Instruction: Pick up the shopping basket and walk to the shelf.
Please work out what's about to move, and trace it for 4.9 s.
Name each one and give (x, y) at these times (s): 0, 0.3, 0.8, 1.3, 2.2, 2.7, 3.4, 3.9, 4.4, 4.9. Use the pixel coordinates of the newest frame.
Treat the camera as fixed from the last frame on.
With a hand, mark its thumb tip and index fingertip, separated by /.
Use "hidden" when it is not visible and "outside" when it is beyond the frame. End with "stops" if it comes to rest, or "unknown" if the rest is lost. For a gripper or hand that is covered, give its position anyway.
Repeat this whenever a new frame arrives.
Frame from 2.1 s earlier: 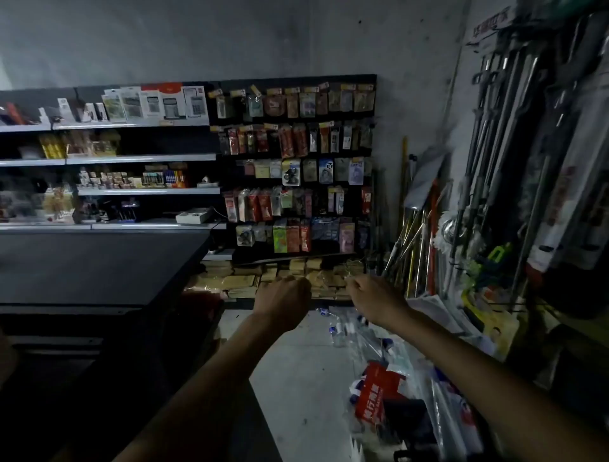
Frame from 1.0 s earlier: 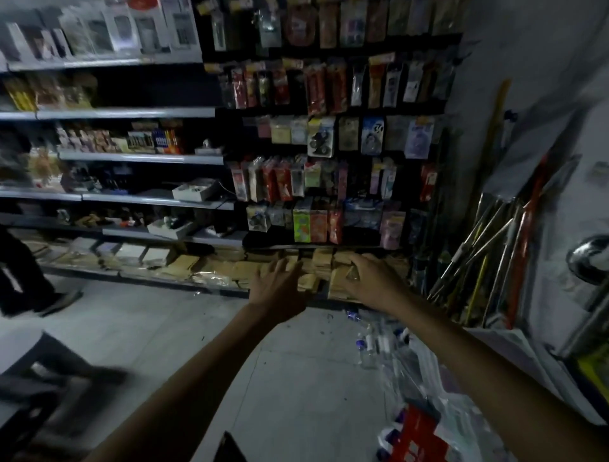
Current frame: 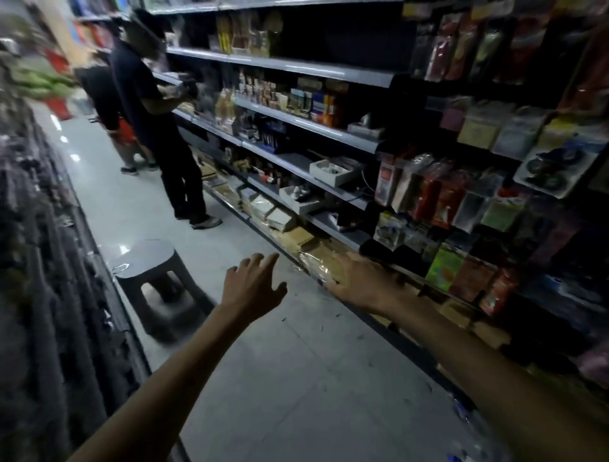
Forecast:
left hand: (288, 283)/(277, 250) (252, 254)/(236, 225) (201, 209)/(189, 193) (175, 168)/(164, 160) (139, 129)/(128, 122) (118, 122)/(108, 119) (97, 114)/(89, 114) (64, 110)/(57, 111) (59, 102)/(54, 103) (52, 98)/(46, 96)
right hand: (323, 284)/(334, 256) (292, 245)/(297, 223) (228, 191)/(230, 187) (196, 161)/(198, 150) (153, 123)/(153, 116) (133, 120)/(132, 115) (111, 115)/(110, 113) (82, 111)/(85, 110) (76, 103)/(81, 103) (65, 98)/(67, 98)

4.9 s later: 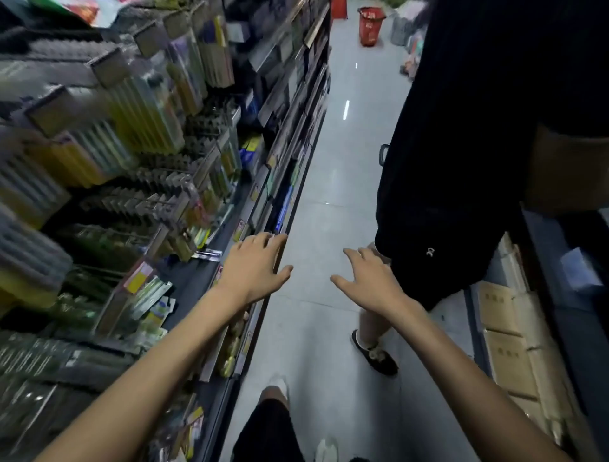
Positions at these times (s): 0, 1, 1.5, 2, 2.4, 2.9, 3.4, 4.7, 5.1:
left hand: (291, 266)/(283, 233) (321, 116)/(320, 105) (345, 62)/(343, 55) (353, 32)/(351, 27) (365, 13)/(363, 9) outside outside outside outside
right hand: (334, 274)/(348, 249) (341, 130)/(353, 126) (368, 73)/(378, 72) (383, 42)/(391, 41) (390, 24)/(397, 23) (399, 2)/(408, 0) outside outside outside

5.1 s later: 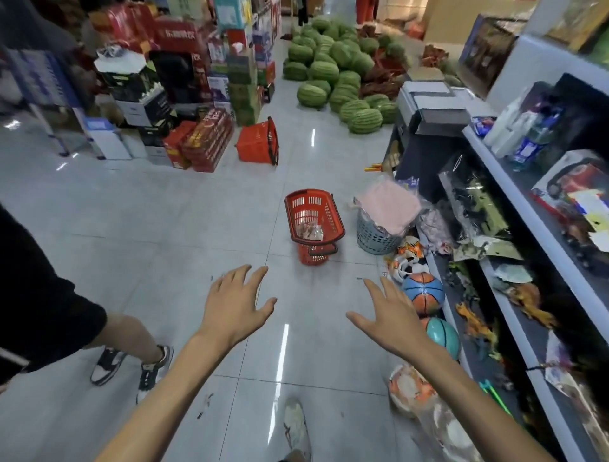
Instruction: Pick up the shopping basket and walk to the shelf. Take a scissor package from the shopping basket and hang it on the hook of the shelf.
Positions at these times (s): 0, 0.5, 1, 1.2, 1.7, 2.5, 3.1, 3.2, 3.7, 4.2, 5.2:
red shopping basket: (314, 224) (314, 224) (314, 224) (314, 224) (314, 224) (314, 224) (314, 224) (314, 224) (312, 223) (317, 213) (335, 255)
teal scissors package: hidden hidden hidden hidden (317, 254) (317, 254) (317, 254) (317, 254) (315, 252) (310, 249) (300, 333)
left hand: (273, 299)/(261, 271) (271, 202)/(265, 191) (277, 145)/(274, 137) (277, 134)/(276, 126) (278, 121)/(283, 123) (296, 156)/(305, 152) (301, 197)/(312, 188) (305, 198)/(314, 189) (309, 194)/(309, 189) (327, 177)/(334, 176) (419, 213)/(446, 213)
right hand: (349, 309)/(368, 277) (320, 216)/(336, 201) (312, 162)/(327, 157) (307, 150)/(323, 149) (295, 140)/(315, 145) (305, 180)/(319, 188) (313, 227)/(318, 241) (314, 233)/(319, 245) (318, 239)/(319, 246) (304, 227)/(304, 235) (250, 238)/(237, 264)

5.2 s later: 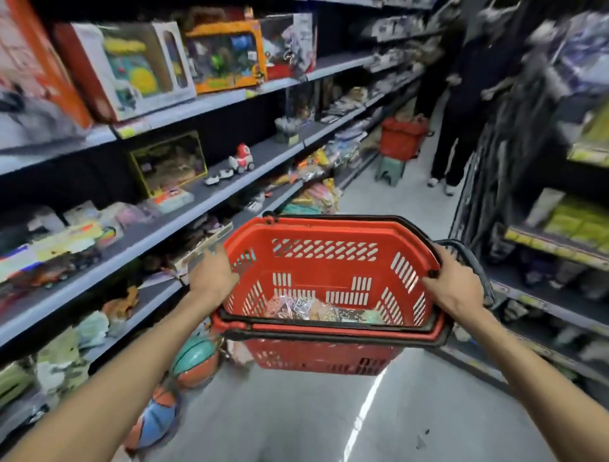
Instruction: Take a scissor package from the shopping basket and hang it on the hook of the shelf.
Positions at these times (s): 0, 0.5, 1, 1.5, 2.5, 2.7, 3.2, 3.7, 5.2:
red shopping basket: (328, 291) (359, 201) (403, 172) (415, 150) (455, 117) (458, 113) (463, 100) (471, 91) (485, 76)
teal scissors package: (357, 316) hidden hidden hidden (460, 154) (462, 149) (466, 133) (471, 121) (484, 100)
left hand: (230, 276)/(217, 256) (290, 171)/(288, 154) (350, 144)/(353, 136) (372, 130)/(372, 124) (421, 101)/(422, 96) (427, 98)/(426, 93) (434, 89)/(435, 83) (447, 80)/(447, 77) (465, 69)/(464, 66)
right hand: (419, 275)/(431, 243) (439, 197)/(461, 174) (475, 169)/(492, 154) (471, 143)/(486, 133) (493, 117)/(507, 117) (495, 113)/(506, 113) (495, 99)/(503, 100) (499, 90)/(506, 91) (505, 74)/(511, 75)

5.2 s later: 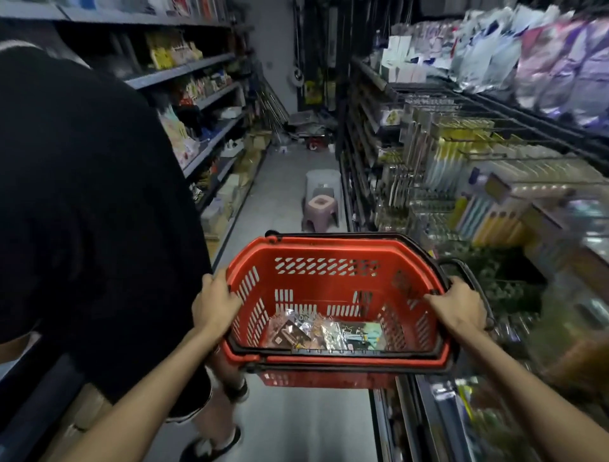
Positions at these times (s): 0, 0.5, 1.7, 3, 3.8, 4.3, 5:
red shopping basket: (338, 308) (318, 222) (290, 144) (304, 133) (314, 138) (320, 140) (322, 140)
teal scissors package: (362, 336) (335, 235) (298, 150) (303, 135) (310, 140) (315, 141) (316, 141)
pink scissors package: (295, 333) (295, 241) (276, 152) (300, 135) (320, 139) (327, 141) (329, 141)
left hand: (235, 291)/(230, 271) (255, 217)/(250, 207) (258, 140)/(253, 134) (300, 124)/(303, 124) (335, 132)/(339, 132) (345, 139)/(350, 139) (345, 140)/(353, 139)
right hand: (422, 298)/(442, 289) (372, 211)/(385, 209) (320, 140)/(328, 141) (311, 139)/(315, 141) (299, 144)/(295, 146) (301, 140)/(296, 141) (302, 140)/(295, 140)

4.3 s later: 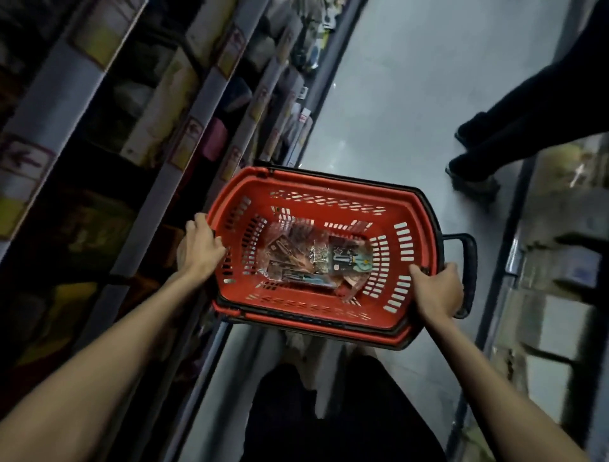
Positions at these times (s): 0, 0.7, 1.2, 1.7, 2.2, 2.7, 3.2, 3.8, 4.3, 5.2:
teal scissors package: (346, 257) (341, 264) (337, 262) (331, 257) (338, 256) (348, 236) (384, 252) (467, 290) outside hidden
pink scissors package: (291, 255) (286, 254) (284, 253) (292, 254) (297, 249) (302, 235) (318, 234) (407, 221) outside hidden
left hand: (217, 239)/(204, 226) (221, 235)/(199, 202) (258, 270)/(256, 242) (279, 265)/(285, 238) (280, 242)/(289, 220) (284, 248)/(281, 245) (297, 223)/(302, 217) (352, 219)/(362, 212) outside/(604, 324) unknown
right hand: (411, 264)/(431, 270) (398, 289)/(436, 275) (357, 281)/(359, 262) (334, 276)/(340, 244) (345, 267)/(345, 259) (352, 249)/(350, 246) (381, 228)/(373, 226) (486, 268)/(473, 253) outside unknown

